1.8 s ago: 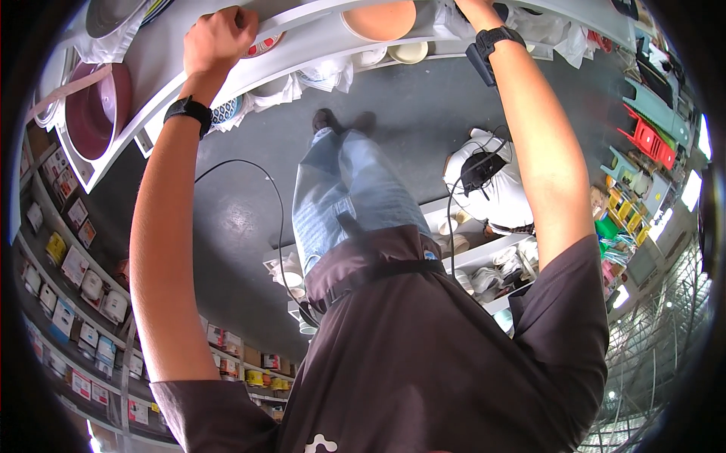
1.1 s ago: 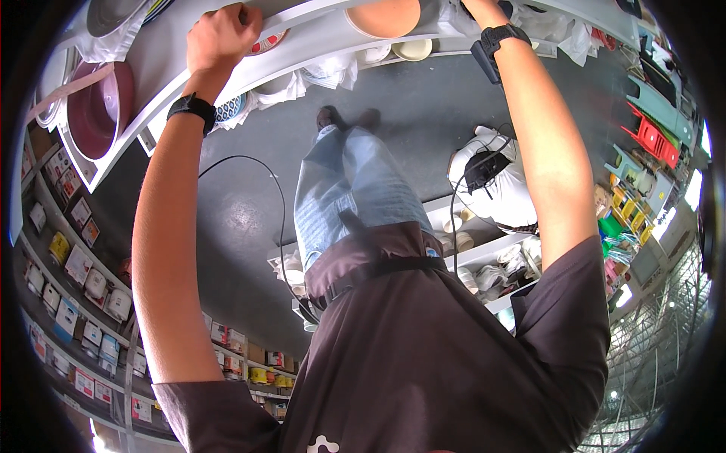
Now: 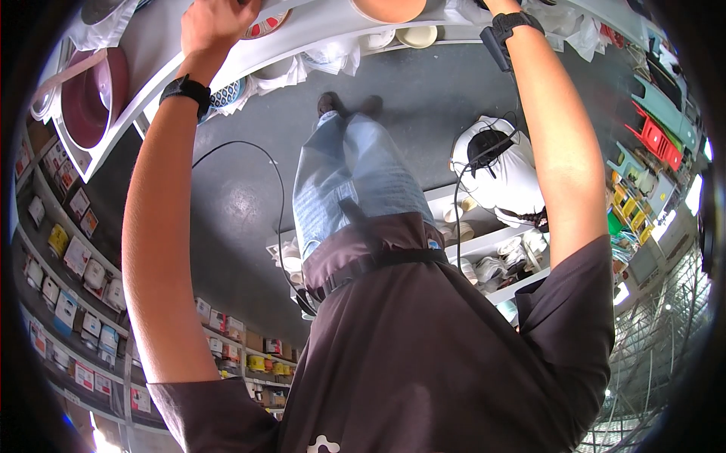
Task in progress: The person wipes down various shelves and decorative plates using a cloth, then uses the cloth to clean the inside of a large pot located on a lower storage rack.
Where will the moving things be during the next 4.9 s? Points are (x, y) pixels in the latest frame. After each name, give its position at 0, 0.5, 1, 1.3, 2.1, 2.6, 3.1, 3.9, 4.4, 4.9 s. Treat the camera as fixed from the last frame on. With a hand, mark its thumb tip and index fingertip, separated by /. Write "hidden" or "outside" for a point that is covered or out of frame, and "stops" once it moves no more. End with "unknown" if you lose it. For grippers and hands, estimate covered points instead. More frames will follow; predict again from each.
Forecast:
left hand: outside outside outside outside/(230, 3) outside/(206, 12) (229, 0)/(222, 14) outside/(231, 9) outside/(230, 7) outside/(227, 8) outside/(224, 10)

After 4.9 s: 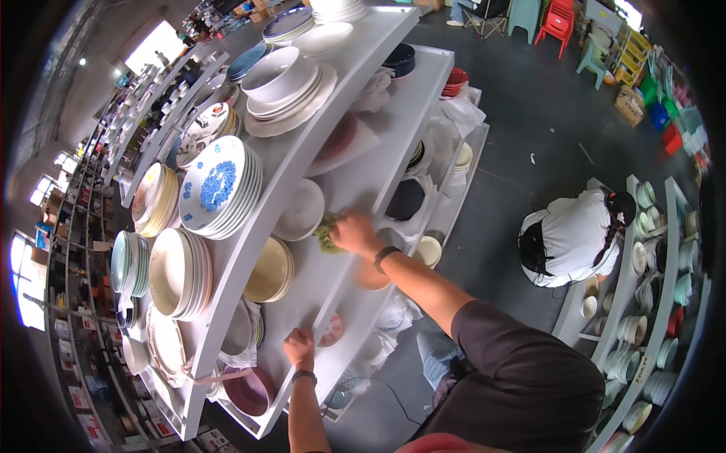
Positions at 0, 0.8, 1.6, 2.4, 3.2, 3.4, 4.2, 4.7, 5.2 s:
green cleaning cloth: (327, 234) (326, 233) (326, 255) (333, 249) stops
left hand: (301, 329)/(303, 336) (298, 330)/(299, 337) (292, 331)/(293, 339) (302, 321)/(303, 326) (421, 407)/(419, 403) (426, 434)/(425, 433) (394, 414)/(396, 413) (389, 397)/(391, 396) (396, 366)/(396, 367)
right hand: (335, 229)/(344, 228) (331, 231)/(340, 229) (335, 253)/(329, 240) (524, 358)/(527, 359) (507, 347)/(507, 346) (500, 359)/(497, 354) (497, 356)/(494, 348) (511, 360)/(509, 362) (509, 315)/(507, 321)

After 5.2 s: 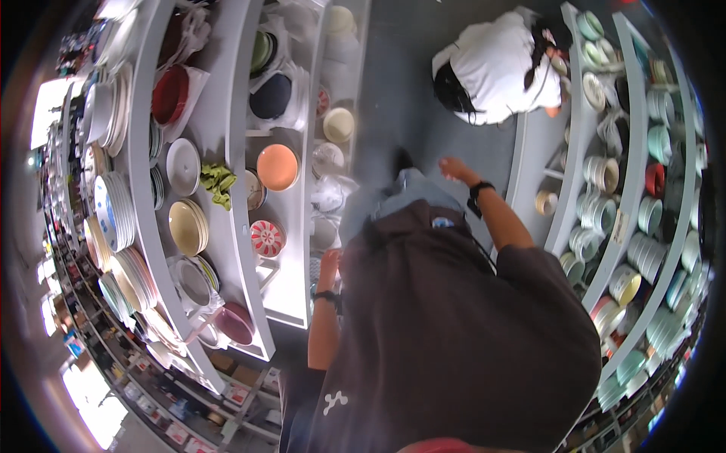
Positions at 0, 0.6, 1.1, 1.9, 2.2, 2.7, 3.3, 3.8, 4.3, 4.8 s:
green cleaning cloth: (218, 183) (218, 183) (218, 183) (225, 176) (222, 188) (223, 174) (223, 191) (312, 233) (414, 295) (416, 288)
left hand: (337, 251)/(340, 251) (316, 221)/(321, 219) (233, 201)/(229, 195) (238, 185)/(235, 183) (238, 194)/(233, 191) (233, 186)/(234, 184) (237, 205)/(234, 203) (321, 260)/(323, 264) (405, 282)/(410, 284) (422, 290)/(428, 289)
right hand: (439, 164)/(441, 171) (453, 185)/(452, 189) (434, 154)/(433, 159) (443, 189)/(443, 187) (438, 196)/(433, 186) (415, 184)/(415, 184) (433, 175)/(434, 176) (456, 181)/(455, 183) (461, 152)/(461, 156) (430, 159)/(432, 160)

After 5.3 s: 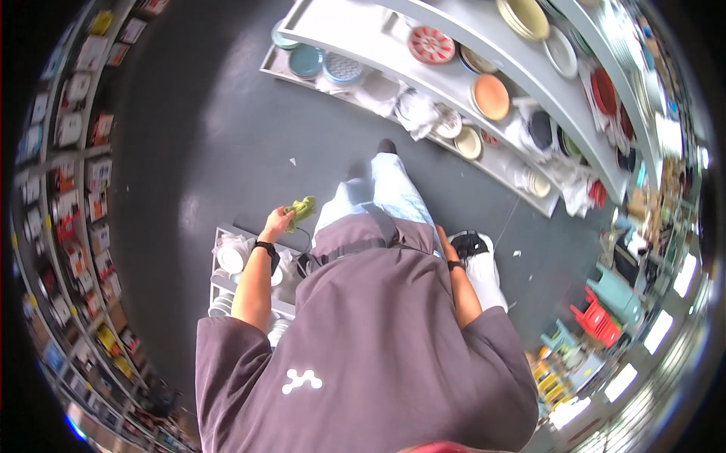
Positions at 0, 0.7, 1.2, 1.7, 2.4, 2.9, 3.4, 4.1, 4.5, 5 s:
green cleaning cloth: (301, 211) (267, 209) (241, 165) (220, 183) (175, 131) (151, 49) outside outside outside hidden
left hand: (294, 212)/(290, 214) (256, 207)/(256, 213) (235, 185)/(237, 190) (218, 186)/(221, 189) (168, 140)/(172, 146) (142, 52)/(148, 53) outside outside outside unknown
right hand: (432, 224)/(424, 224) (380, 110)/(379, 115) (373, 101)/(372, 105) (307, 75)/(306, 80) (276, 58)/(276, 62) outside (256, 20)/(259, 23) outside outside outside

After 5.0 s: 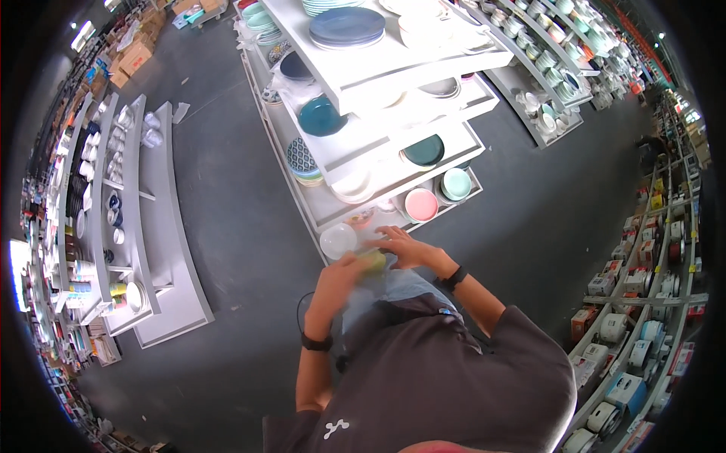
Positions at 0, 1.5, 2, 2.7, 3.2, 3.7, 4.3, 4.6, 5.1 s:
green cleaning cloth: (371, 263) (334, 163) (334, 162) (315, 158) (319, 165) (339, 157) (341, 158) (340, 157) (332, 164)
left hand: (359, 272)/(369, 264) (337, 196)/(338, 179) (333, 190)/(338, 179) (322, 193)/(324, 171) (324, 198)/(329, 175) (337, 189)/(345, 172) (343, 188)/(344, 171) (346, 190)/(346, 171) (338, 193)/(338, 177)
right hand: (392, 263)/(364, 240) (349, 192)/(342, 175) (350, 184)/(345, 174) (337, 180)/(336, 170) (339, 183)/(337, 171) (354, 178)/(350, 167) (355, 178)/(349, 170) (351, 184)/(346, 171) (346, 185)/(344, 172)

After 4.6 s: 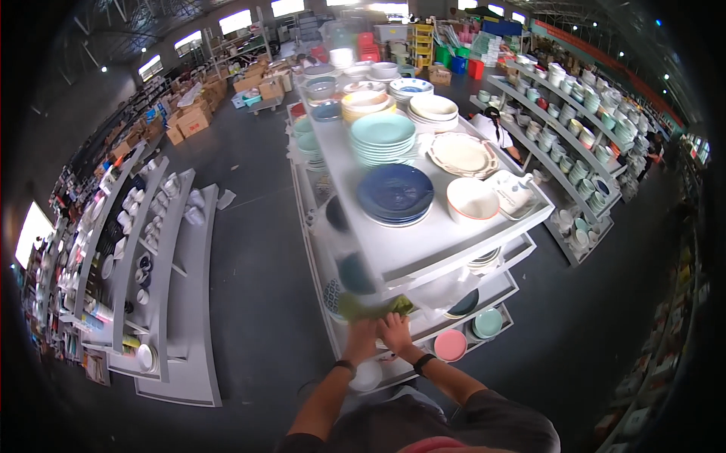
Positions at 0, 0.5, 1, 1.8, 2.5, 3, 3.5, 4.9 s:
green cleaning cloth: (375, 307) (367, 311) (366, 307) (363, 310) (369, 309) (367, 310) (363, 322) (357, 333)
left hand: (377, 340)/(380, 323) (370, 339)/(371, 324) (364, 330)/(367, 324) (364, 335)/(363, 324) (366, 339)/(372, 322) (372, 343)/(372, 322) (316, 451)/(316, 452) (337, 450)/(343, 442)
right hand: (383, 332)/(379, 320) (378, 333)/(377, 320) (373, 327)/(374, 315) (373, 329)/(374, 321) (377, 325)/(380, 313) (379, 326)/(382, 314) (379, 328)/(377, 318) (311, 416)/(313, 419)

